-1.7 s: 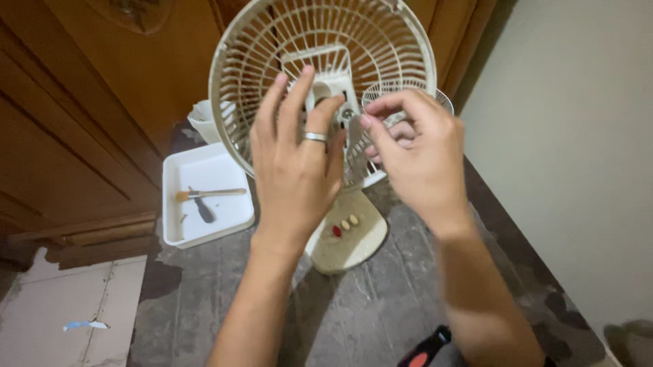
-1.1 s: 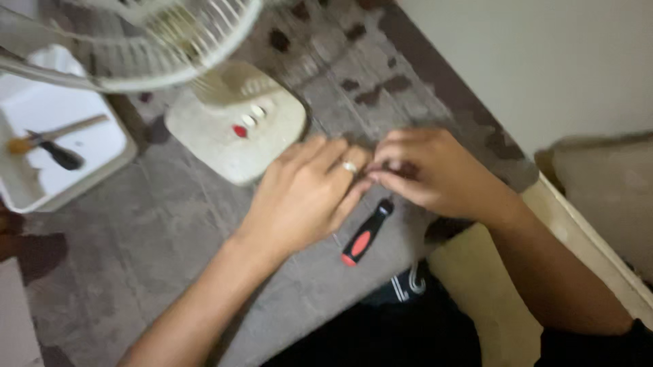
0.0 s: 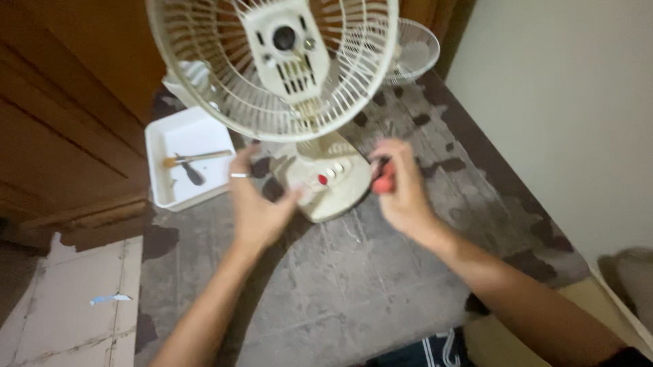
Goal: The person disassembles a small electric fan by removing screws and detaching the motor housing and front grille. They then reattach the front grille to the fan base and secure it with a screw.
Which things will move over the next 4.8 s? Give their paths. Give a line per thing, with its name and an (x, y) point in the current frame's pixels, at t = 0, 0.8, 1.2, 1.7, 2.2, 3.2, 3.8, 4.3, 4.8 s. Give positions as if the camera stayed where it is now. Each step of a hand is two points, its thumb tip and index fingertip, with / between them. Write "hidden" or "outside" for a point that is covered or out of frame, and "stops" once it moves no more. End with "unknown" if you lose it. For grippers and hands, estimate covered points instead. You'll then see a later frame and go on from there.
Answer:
small cream electric fan: (298, 87) (292, 70) (284, 60) (283, 65) (280, 61) (280, 61) (277, 56) (275, 56) (280, 58)
red and black screwdriver: (384, 175) (337, 150) (457, 83) (405, 34) (392, 36) (374, 23) (376, 41) (386, 45) (380, 49)
small metal screw: (308, 43) (308, 43) (308, 43) (308, 43) (278, 1) outside outside outside outside
left hand: (306, 190)/(255, 146) (345, 189)/(284, 133) (317, 132)/(291, 100) (276, 30)/outside (269, 31)/(269, 1) (268, 23)/(268, 4) (272, 16)/outside (274, 19)/(275, 12) (275, 28)/(278, 15)
right hand: (380, 175)/(376, 155) (330, 159)/(331, 136) (424, 82)/(426, 71) (379, 26)/(428, 9) (367, 30)/(411, 16) (368, 42)/(426, 8) (388, 74)/(413, 34) (395, 66)/(434, 28) (399, 61)/(416, 43)

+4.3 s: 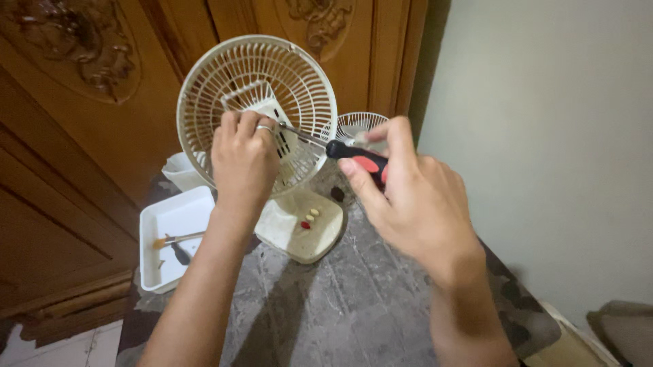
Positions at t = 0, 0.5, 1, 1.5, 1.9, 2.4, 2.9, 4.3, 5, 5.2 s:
red and black screwdriver: (346, 154) (343, 155) (337, 158) (332, 168) (328, 170) (335, 158) (327, 157) (331, 166) (330, 158) (331, 164)
right hand: (355, 165)/(379, 141) (357, 162)/(369, 150) (351, 174)/(370, 157) (343, 193)/(357, 157) (336, 197)/(361, 163) (342, 174)/(375, 163) (343, 172)/(351, 157) (345, 186)/(352, 163) (345, 173)/(353, 160) (343, 183)/(361, 159)

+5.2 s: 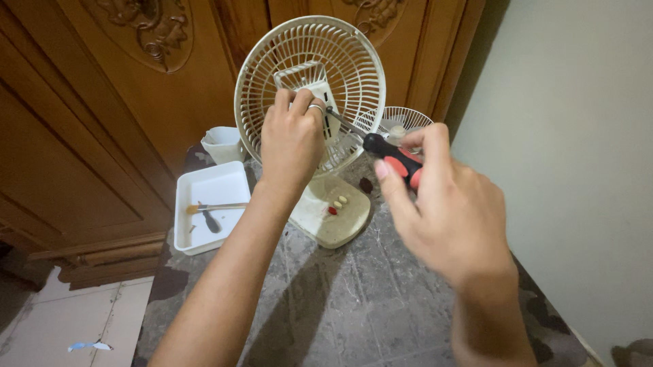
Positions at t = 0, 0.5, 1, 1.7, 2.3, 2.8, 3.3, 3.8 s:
right hand: (390, 166)/(410, 145) (390, 163)/(414, 149) (389, 159)/(412, 151) (387, 166)/(417, 151) (396, 159)/(426, 154) (392, 162)/(420, 158) (397, 169)/(419, 154) (407, 171)/(432, 144)

